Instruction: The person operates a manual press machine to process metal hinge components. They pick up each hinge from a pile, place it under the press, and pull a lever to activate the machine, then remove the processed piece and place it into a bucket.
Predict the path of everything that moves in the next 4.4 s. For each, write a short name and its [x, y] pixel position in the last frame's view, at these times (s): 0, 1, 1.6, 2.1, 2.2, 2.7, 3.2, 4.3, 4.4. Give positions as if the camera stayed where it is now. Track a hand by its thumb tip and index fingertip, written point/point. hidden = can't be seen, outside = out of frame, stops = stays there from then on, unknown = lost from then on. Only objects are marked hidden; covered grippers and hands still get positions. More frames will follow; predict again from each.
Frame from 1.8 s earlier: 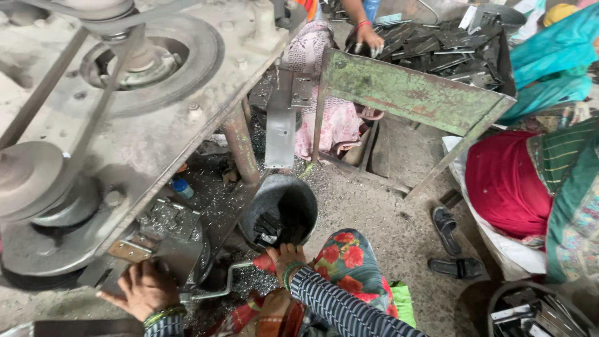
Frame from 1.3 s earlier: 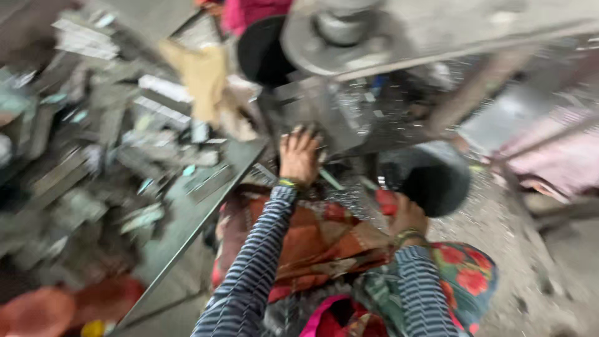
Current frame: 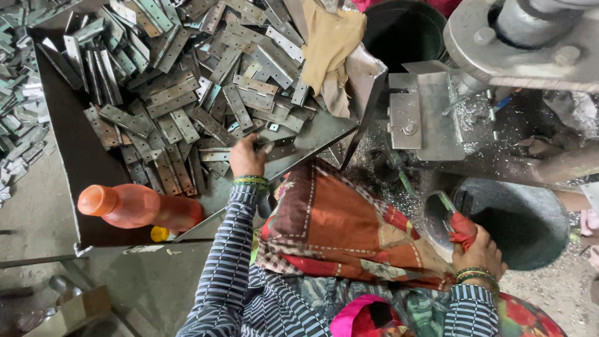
steel hinge: [279, 148] [393, 118] [438, 133] [436, 131] [434, 124] [435, 117] [436, 106] [446, 150] [441, 168]
left hand: [271, 146]/[263, 139] [372, 146]/[396, 125] [445, 164]/[434, 140] [436, 162]/[432, 141] [432, 160]/[429, 135] [434, 147]/[432, 126] [437, 135]/[433, 113] [418, 169]/[438, 162] [436, 170]/[451, 162]
right hand: [455, 247]/[479, 227] [454, 246]/[478, 226] [464, 239]/[493, 226] [457, 247]/[481, 228] [466, 243]/[491, 227] [456, 243]/[486, 229] [450, 244]/[479, 226] [449, 242]/[473, 225] [451, 241]/[474, 223]

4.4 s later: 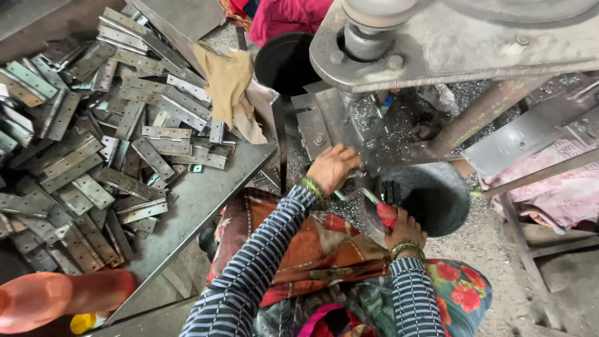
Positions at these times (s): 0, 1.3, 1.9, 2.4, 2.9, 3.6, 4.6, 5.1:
steel hinge: [354, 168] [345, 139] [344, 138] [339, 127] [337, 118] [329, 109] hidden hidden
left hand: [350, 172]/[360, 161] [354, 165]/[341, 142] [354, 162]/[342, 144] [351, 154]/[340, 137] [340, 150]/[338, 127] [327, 134]/[331, 117] [216, 156]/[215, 140] [192, 166]/[190, 148]
right hand: [387, 230]/[399, 208] [389, 236]/[403, 211] [386, 239]/[401, 215] [388, 234]/[399, 208] [390, 234]/[403, 210] [378, 238]/[396, 214] [392, 228]/[405, 206] [395, 230]/[408, 208]

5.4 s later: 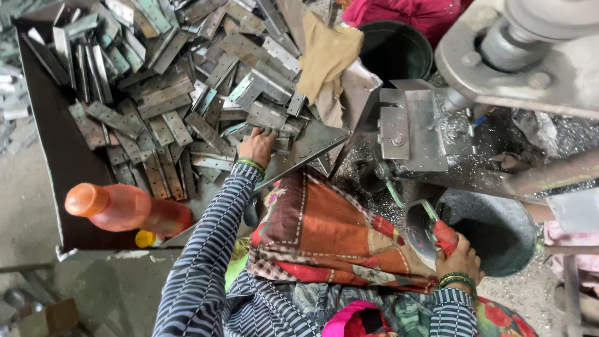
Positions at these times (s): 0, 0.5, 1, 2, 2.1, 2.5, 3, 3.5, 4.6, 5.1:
steel hinge: [279, 144] [378, 133] [426, 154] [418, 137] [417, 135] [418, 127] [417, 119] [414, 114] [428, 154] [419, 150]
left hand: [267, 144]/[274, 135] [367, 146]/[367, 127] [428, 179]/[416, 149] [428, 162]/[413, 139] [426, 162]/[412, 137] [423, 155]/[416, 134] [425, 148]/[412, 125] [418, 142]/[412, 113] [434, 193]/[429, 159] [424, 175]/[415, 148]

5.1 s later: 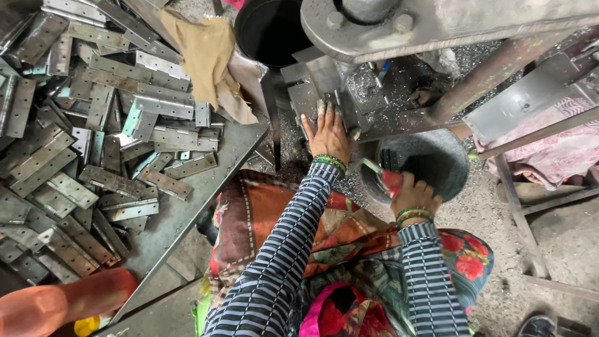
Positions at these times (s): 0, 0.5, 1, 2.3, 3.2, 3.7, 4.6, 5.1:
steel hinge: [340, 112] [343, 112] [338, 106] [331, 88] [320, 76] [319, 104] hidden hidden
left hand: [352, 135]/[336, 111] [357, 138]/[338, 113] [350, 132]/[334, 111] [332, 117]/[330, 96] [320, 112]/[325, 96] [328, 126]/[325, 107] [192, 173]/[190, 156] [196, 180]/[193, 157]
right hand: [395, 198]/[405, 176] [399, 193]/[410, 173] [394, 195]/[408, 177] [394, 198]/[409, 176] [381, 207]/[397, 181] [388, 195]/[397, 174] [394, 199]/[406, 176] [393, 199]/[405, 175]

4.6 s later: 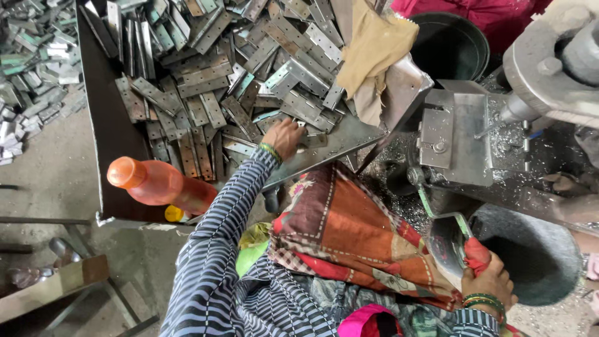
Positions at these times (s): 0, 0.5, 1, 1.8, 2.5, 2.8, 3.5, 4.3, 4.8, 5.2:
steel hinge: [312, 142] [313, 149] [313, 151] [311, 156] [461, 168] [476, 164] [472, 155] [471, 132] stops
left hand: [293, 144]/[300, 129] [294, 152]/[302, 132] [302, 145]/[306, 133] [299, 146]/[303, 136] [442, 163]/[441, 139] [456, 193]/[457, 161] [467, 185]/[457, 159] [470, 161]/[459, 135] [459, 160]/[458, 137] [450, 153]/[458, 134]
right hand: [465, 270]/[493, 255] [464, 270]/[492, 254] [464, 269]/[492, 253] [463, 270]/[491, 254] [463, 270]/[491, 254] [460, 268]/[490, 254] [465, 274]/[491, 256] [465, 275]/[491, 255] [475, 279]/[502, 255] [462, 273]/[486, 256]

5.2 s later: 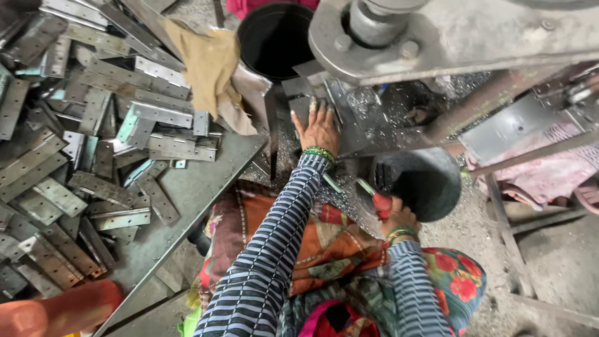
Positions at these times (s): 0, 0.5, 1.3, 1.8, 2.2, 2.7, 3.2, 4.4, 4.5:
metal crank lever with red-wrapped grip: [378, 198] [376, 199] [379, 194] [372, 198] [376, 191] [374, 191] [381, 183] [382, 186] [380, 191]
steel hinge: [329, 101] [319, 93] [320, 94] [320, 94] [346, 134] [339, 117] [340, 127] [329, 105] [329, 102]
left hand: [329, 126]/[328, 107] [321, 110]/[321, 94] [317, 113]/[319, 100] [327, 110]/[319, 89] [342, 165]/[332, 139] [347, 131]/[337, 114] [348, 156]/[335, 130] [338, 129]/[330, 112] [337, 126]/[328, 106]
right hand: [385, 218]/[395, 195] [381, 224]/[394, 199] [386, 217]/[397, 193] [379, 220]/[389, 196] [385, 216]/[395, 193] [383, 215]/[392, 192] [391, 205]/[403, 187] [389, 208]/[403, 188] [385, 213]/[398, 191]

